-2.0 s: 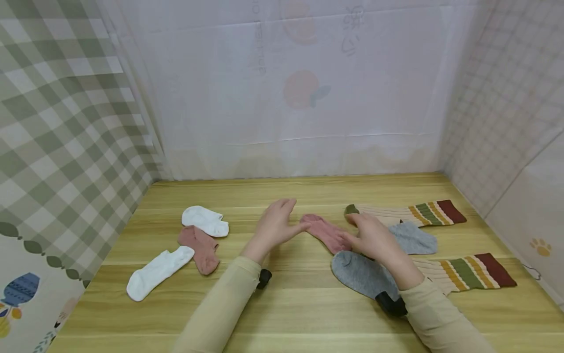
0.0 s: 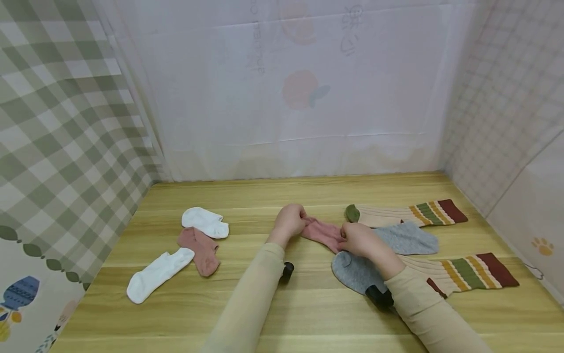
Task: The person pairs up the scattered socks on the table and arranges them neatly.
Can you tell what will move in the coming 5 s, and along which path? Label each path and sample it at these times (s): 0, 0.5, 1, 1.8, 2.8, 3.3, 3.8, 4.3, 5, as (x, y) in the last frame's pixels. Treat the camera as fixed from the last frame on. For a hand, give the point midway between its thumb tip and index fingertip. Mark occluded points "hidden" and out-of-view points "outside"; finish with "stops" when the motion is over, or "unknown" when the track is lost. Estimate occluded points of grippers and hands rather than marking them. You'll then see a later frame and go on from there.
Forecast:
pink ankle sock: (323, 232) (318, 220) (308, 210) (293, 213) (290, 218) stops
left hand: (313, 222) (306, 212) (290, 204) (276, 210) (271, 216) (272, 211) (273, 209) (266, 211) (235, 211)
right hand: (348, 246) (345, 222) (334, 211) (319, 210) (317, 214) (315, 209) (308, 209) (297, 215) (280, 227)

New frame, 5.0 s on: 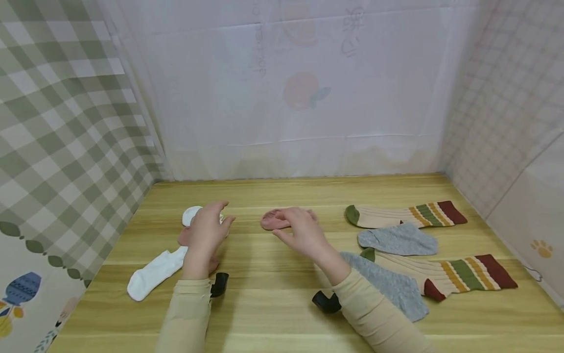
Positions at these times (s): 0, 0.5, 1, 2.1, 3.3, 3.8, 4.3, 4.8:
pink ankle sock: (185, 238) (185, 238) (185, 238) (203, 247) (203, 246) (203, 247) (204, 247) (207, 242)
left hand: (235, 210) (211, 210) (200, 214) (191, 227) (190, 234) unknown
right hand: (280, 226) (263, 237) (248, 244) (229, 257) (217, 266) (217, 264) (222, 266) (228, 258)

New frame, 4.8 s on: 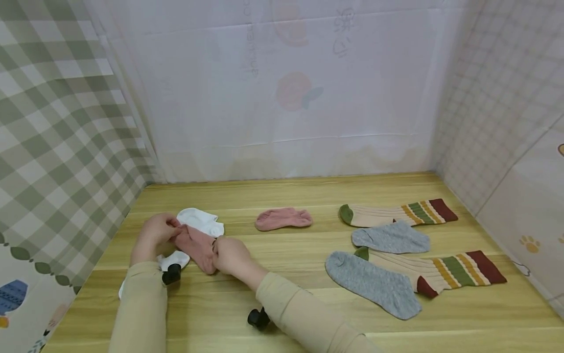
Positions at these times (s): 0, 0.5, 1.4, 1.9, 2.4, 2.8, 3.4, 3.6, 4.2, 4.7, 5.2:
pink ankle sock: (198, 246) (201, 234) (221, 221) (241, 218) (259, 214) (275, 212) (281, 214) stops
left hand: (183, 233) (184, 224) (199, 212) (221, 211) (240, 210) (252, 212) (262, 214) (263, 215) (259, 214) (276, 218) (280, 228)
right hand: (222, 260) (229, 240) (251, 222) (271, 218) (290, 211) (303, 207) (309, 209) (309, 210) (313, 205) (300, 215) (298, 225)

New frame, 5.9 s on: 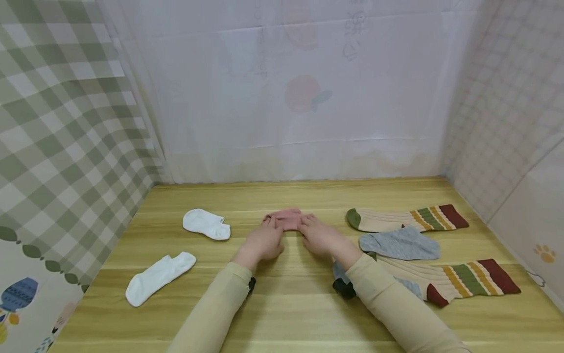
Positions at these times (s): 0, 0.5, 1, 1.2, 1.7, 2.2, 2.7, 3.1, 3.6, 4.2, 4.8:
pink ankle sock: (288, 218) (288, 207) (290, 200) (290, 198) stops
left hand: (288, 237) (291, 224) (292, 215) (292, 214) (293, 210) (293, 208) (294, 207) (294, 202) (289, 200) (289, 203) (275, 208)
right hand: (305, 233) (305, 221) (306, 211) (306, 208) (306, 202) (305, 202) (305, 201) (300, 194) (302, 193) (303, 200) (290, 204)

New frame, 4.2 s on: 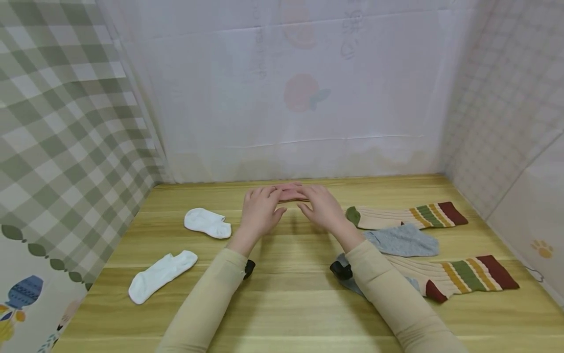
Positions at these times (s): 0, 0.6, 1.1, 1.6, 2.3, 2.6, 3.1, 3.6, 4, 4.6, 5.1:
white ankle sock: (207, 223) (207, 223) (207, 223) (207, 223) (207, 223) (207, 223) (207, 223) (211, 222) (212, 223) (216, 226) (218, 230)
left hand: (289, 201) (275, 206) (249, 212) (222, 208) (199, 201) (196, 201) (195, 208) (194, 213) (193, 215) (196, 223) (197, 225)
right hand: (302, 198) (290, 202) (281, 209) (269, 217) (253, 219) (249, 221) (245, 225) (241, 226) (240, 227) (241, 235) (242, 234)

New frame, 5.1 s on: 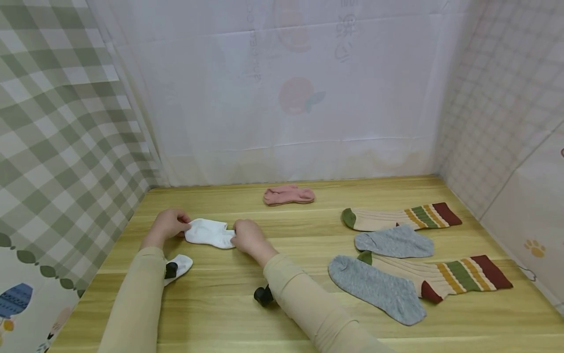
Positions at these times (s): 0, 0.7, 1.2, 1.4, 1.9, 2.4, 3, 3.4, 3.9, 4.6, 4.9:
white ankle sock: (210, 233) (217, 231) (226, 225) (230, 221) (244, 216) (264, 210) (278, 205) (283, 210) (286, 214) stops
left hand: (192, 229) (199, 223) (207, 218) (211, 217) (225, 214) (245, 211) (260, 208) (266, 211) (268, 214) stops
right hand: (238, 237) (243, 231) (253, 222) (258, 218) (274, 211) (291, 204) (307, 197) (313, 204) (315, 209) stops

